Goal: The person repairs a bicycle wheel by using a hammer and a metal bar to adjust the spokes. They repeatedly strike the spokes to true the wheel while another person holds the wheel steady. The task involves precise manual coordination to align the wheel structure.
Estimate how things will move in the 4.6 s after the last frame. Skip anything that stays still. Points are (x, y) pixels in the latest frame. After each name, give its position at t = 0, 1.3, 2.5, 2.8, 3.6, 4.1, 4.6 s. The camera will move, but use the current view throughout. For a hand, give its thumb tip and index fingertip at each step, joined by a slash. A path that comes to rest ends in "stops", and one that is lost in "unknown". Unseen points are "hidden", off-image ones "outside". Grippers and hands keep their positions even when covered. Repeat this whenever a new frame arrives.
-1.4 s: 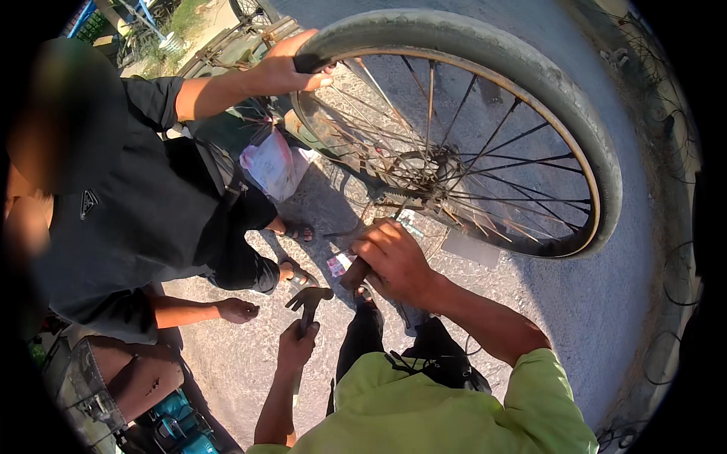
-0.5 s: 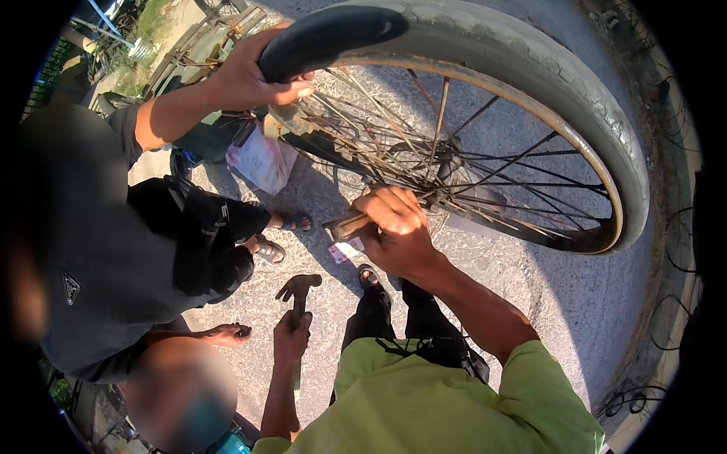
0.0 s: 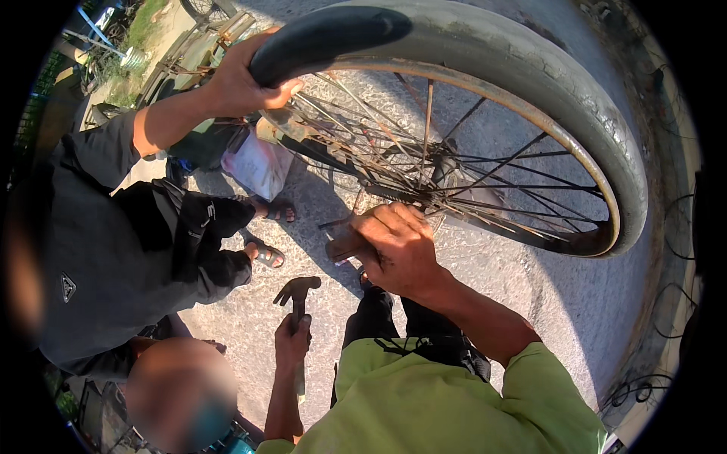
claw hammer: (299, 309) (253, 239) (262, 218) (255, 215) (283, 217) (267, 223) (255, 232)
wooden-handled screwdriver: (363, 238) (355, 183) (351, 193) (351, 192) (355, 189) (377, 194) (350, 202)
left hand: (308, 318)/(306, 326) (241, 241)/(270, 243) (253, 218)/(274, 221) (252, 222)/(272, 226) (274, 225)/(288, 234) (267, 227)/(281, 235) (250, 232)/(267, 245)
right hand: (367, 243)/(361, 227) (355, 194)/(355, 176) (353, 203)/(349, 181) (354, 201)/(350, 180) (358, 202)/(352, 180) (381, 205)/(378, 183) (352, 212)/(348, 191)

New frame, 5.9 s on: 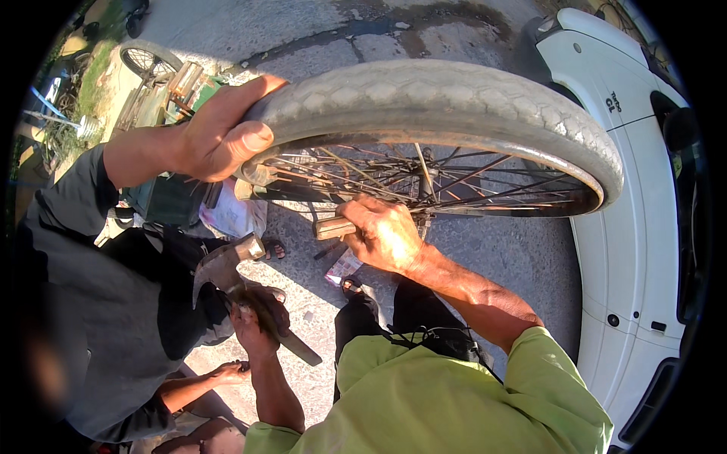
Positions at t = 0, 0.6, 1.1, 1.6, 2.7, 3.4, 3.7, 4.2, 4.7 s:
claw hammer: (240, 295) (271, 272) (243, 290) (277, 276) (251, 319) (281, 318) (280, 318) (277, 348) (301, 309)
wooden-handled screwdriver: (350, 225) (353, 229) (353, 228) (355, 226) (366, 233) (365, 252) (366, 251) (375, 245) (382, 244)
left hand: (247, 297)/(266, 292) (273, 284)/(287, 281) (252, 295)/(271, 288) (273, 292)/(284, 286) (282, 320)/(290, 306) (297, 333)/(299, 310) (296, 336)/(298, 312) (312, 357)/(308, 328) (327, 335)/(308, 312)
right hand: (354, 234)/(346, 214) (357, 233)/(347, 218) (359, 234)/(348, 216) (359, 234)/(351, 218) (366, 241)/(358, 224) (361, 261)/(360, 243) (362, 258)/(363, 242) (372, 252)/(369, 234) (373, 244)/(379, 231)

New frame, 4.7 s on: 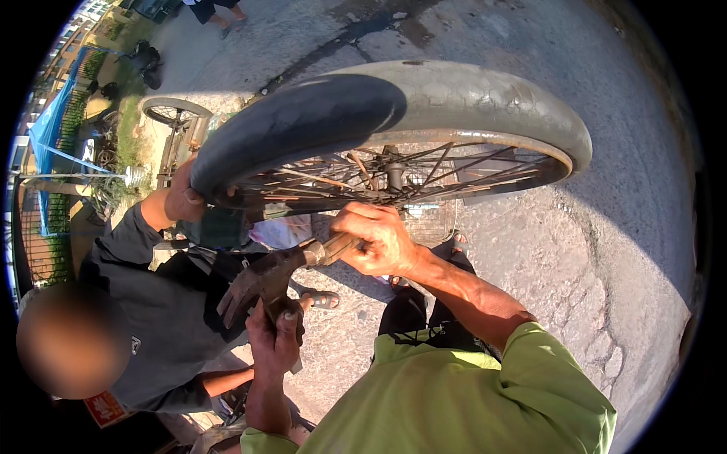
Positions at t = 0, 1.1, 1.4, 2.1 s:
claw hammer: (273, 299) (277, 309) (255, 312) (293, 329)
wooden-handled screwdriver: (350, 241) (361, 238) (370, 233) (457, 241)
left hand: (286, 317)/(286, 302) (298, 332)/(285, 310) (275, 325)/(284, 317) (310, 340)/(310, 335)
right hand: (344, 242)/(343, 230) (347, 241)/(350, 228) (358, 239)/(362, 222) (447, 257)/(458, 228)

